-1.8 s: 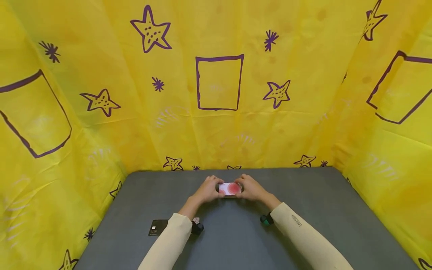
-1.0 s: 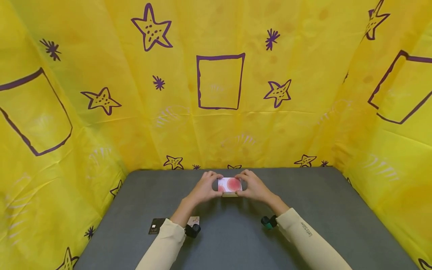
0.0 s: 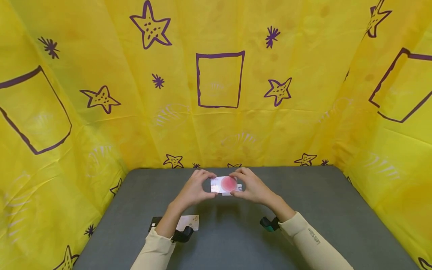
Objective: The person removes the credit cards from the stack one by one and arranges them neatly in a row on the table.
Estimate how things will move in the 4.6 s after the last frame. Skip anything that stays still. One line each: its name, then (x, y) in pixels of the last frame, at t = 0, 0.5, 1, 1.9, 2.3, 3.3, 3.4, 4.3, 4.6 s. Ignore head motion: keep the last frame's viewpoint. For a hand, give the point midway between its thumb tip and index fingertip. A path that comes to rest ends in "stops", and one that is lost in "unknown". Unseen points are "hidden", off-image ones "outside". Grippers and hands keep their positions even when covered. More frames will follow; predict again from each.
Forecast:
white card with red circle: (224, 184) (220, 188) (214, 194) (209, 204) (210, 209) (210, 216) (210, 216) (208, 221) (209, 221)
left hand: (214, 188) (210, 191) (204, 197) (199, 209) (200, 213) (200, 220) (200, 220) (199, 225) (199, 225)
right hand: (228, 187) (226, 191) (219, 196) (214, 207) (214, 211) (214, 219) (214, 220) (215, 223) (215, 224)

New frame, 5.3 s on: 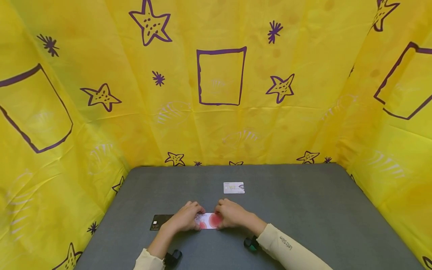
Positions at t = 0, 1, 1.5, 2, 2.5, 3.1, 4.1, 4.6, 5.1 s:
left hand: (199, 224) (199, 225) (203, 215) (212, 206) (216, 197) (222, 192) (226, 190) stops
right hand: (214, 224) (214, 224) (219, 211) (226, 199) (232, 194) (235, 192) stops

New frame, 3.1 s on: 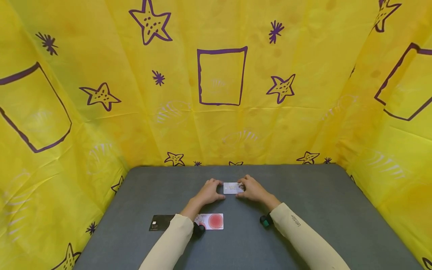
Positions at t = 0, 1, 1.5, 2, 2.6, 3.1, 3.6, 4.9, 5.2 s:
white card with gold lettering: (233, 187) (233, 188) (233, 188) (233, 186) (232, 183) (231, 182) (232, 187) (234, 198) (234, 203)
left hand: (222, 192) (226, 190) (226, 190) (226, 189) (224, 185) (223, 184) (223, 189) (225, 202) (225, 207)
right hand: (234, 192) (236, 191) (235, 191) (236, 189) (234, 185) (234, 185) (235, 189) (238, 202) (238, 207)

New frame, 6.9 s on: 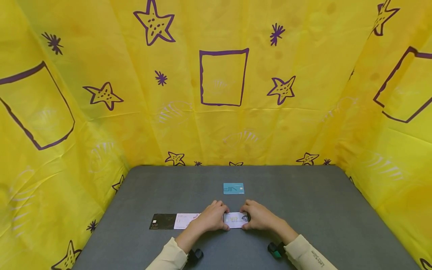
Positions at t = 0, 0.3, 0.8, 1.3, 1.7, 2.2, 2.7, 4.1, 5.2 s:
left hand: (226, 224) (226, 224) (225, 224) (225, 224) (225, 223) (225, 212) (224, 198) (227, 192) (226, 193)
right hand: (239, 224) (239, 224) (238, 224) (238, 224) (238, 224) (240, 212) (239, 198) (237, 192) (237, 193)

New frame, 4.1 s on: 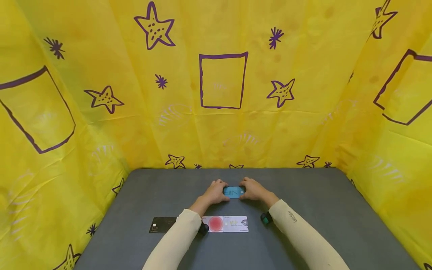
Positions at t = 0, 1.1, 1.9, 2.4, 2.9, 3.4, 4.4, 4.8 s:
teal VIP card: (234, 192) (233, 193) (233, 192) (233, 193) (233, 191) (234, 192) (246, 198) (252, 201)
left hand: (227, 194) (226, 196) (226, 195) (226, 196) (225, 194) (226, 195) (238, 201) (244, 205)
right hand: (237, 195) (237, 196) (236, 195) (236, 196) (235, 193) (237, 194) (250, 201) (256, 204)

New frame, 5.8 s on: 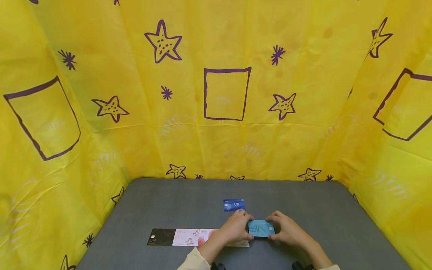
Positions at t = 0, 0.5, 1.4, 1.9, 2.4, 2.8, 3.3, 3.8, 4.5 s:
left hand: (252, 232) (252, 240) (251, 241) (251, 240) (251, 239) (242, 220) (230, 208) stops
right hand: (265, 233) (266, 240) (265, 242) (264, 241) (264, 235) (263, 217) (251, 208) (242, 207) (237, 208)

